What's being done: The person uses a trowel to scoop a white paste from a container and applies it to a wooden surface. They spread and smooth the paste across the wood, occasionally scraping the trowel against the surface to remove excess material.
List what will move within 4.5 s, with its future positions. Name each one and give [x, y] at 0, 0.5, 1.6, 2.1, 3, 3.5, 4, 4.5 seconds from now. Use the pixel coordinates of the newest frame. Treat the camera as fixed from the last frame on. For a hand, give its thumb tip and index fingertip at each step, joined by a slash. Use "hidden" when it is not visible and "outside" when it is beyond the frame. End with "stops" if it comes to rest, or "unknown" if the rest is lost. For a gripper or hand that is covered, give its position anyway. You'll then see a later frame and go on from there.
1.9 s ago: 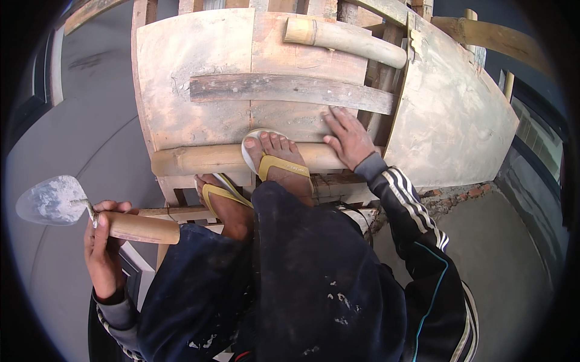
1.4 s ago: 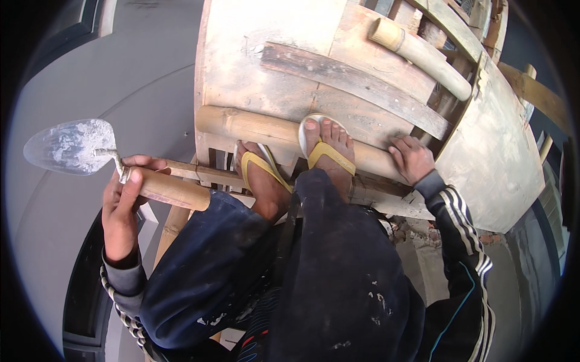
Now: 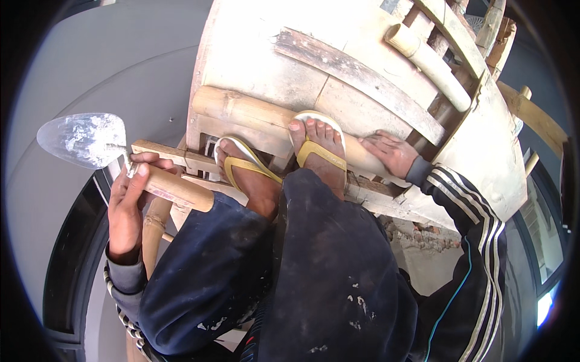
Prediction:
metal trowel with wooden handle: [123, 154] [116, 149] [122, 144] [117, 147] [124, 141] [126, 150] [105, 148] [111, 143]
left hand: [140, 164]/[155, 155] [133, 157]/[148, 147] [133, 161]/[147, 150] [132, 155]/[146, 146] [136, 154]/[151, 146] [146, 162]/[153, 157] [123, 161]/[124, 159] [128, 159]/[127, 155]
right hand: [378, 152]/[360, 137] [388, 152]/[394, 128] [390, 176]/[382, 144] [398, 184]/[396, 149] [370, 159]/[366, 121] [377, 182]/[395, 163] [394, 174]/[409, 162] [356, 168]/[362, 134]

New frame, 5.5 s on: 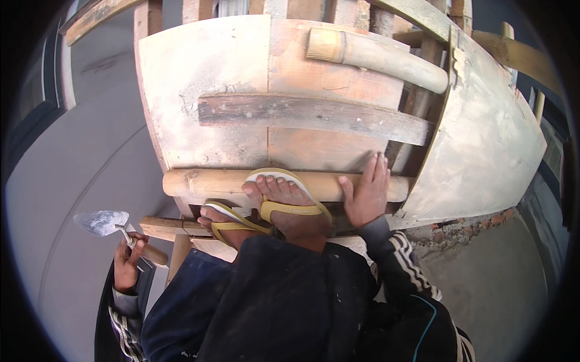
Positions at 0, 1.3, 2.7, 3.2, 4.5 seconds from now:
metal trowel with wooden handle: [122, 231] [145, 223] [130, 200] [197, 77] [210, 69]
left hand: [141, 242]/[142, 238] [161, 243]/[163, 240] [141, 224]/[155, 200] [174, 249]/[183, 232] [193, 263]/[198, 246]
right hand: [335, 180]/[358, 152] [236, 117]/[229, 108] [162, 222]/[138, 190] [204, 67]/[202, 49] [220, 60]/[213, 49]

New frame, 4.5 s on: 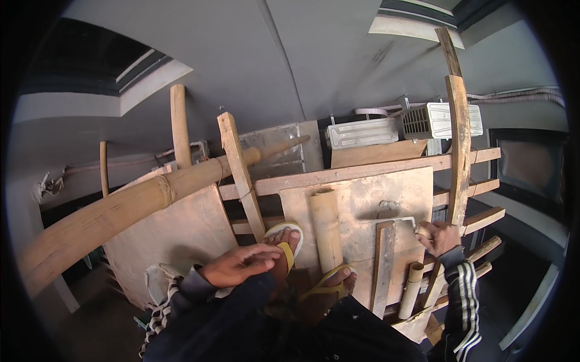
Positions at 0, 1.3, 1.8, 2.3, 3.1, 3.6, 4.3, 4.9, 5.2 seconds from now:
metal trowel with wooden handle: [410, 220] [413, 199] [424, 200] [396, 212] [396, 211] [389, 208] [389, 212] [381, 178] [392, 184]
left hand: [269, 263]/[277, 251] [255, 254]/[264, 240] [261, 253]/[267, 239] [264, 252]/[270, 240] [264, 251]/[271, 240] [264, 250]/[271, 239] [261, 251]/[267, 240] [251, 256]/[255, 244] [252, 258]/[257, 246]
right hand: [419, 236]/[423, 224] [429, 211]/[431, 196] [433, 219]/[437, 204] [398, 234]/[407, 225] [398, 231]/[404, 224] [393, 225]/[400, 218] [409, 227]/[402, 212] [408, 193]/[395, 180] [417, 195]/[406, 182]

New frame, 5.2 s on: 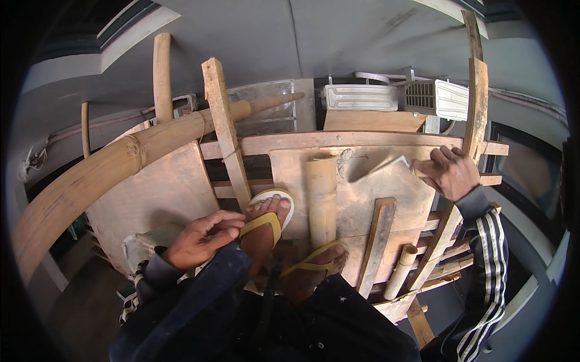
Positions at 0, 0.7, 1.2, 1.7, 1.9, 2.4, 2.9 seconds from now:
metal trowel with wooden handle: [401, 159] [390, 152] [389, 141] [401, 119] [405, 133] [284, 202] [240, 215]
left hand: [235, 233]/[241, 218] [236, 232]/[244, 216] [239, 232]/[246, 217] [240, 229]/[248, 214] [241, 227]/[250, 213] [277, 209]/[289, 212] [241, 223]/[252, 226]
right hand: [427, 177]/[418, 160] [422, 167]/[408, 155] [419, 158]/[407, 142] [416, 143]/[414, 123] [409, 164]/[418, 142] [299, 254]/[305, 229] [343, 264]/[338, 240]

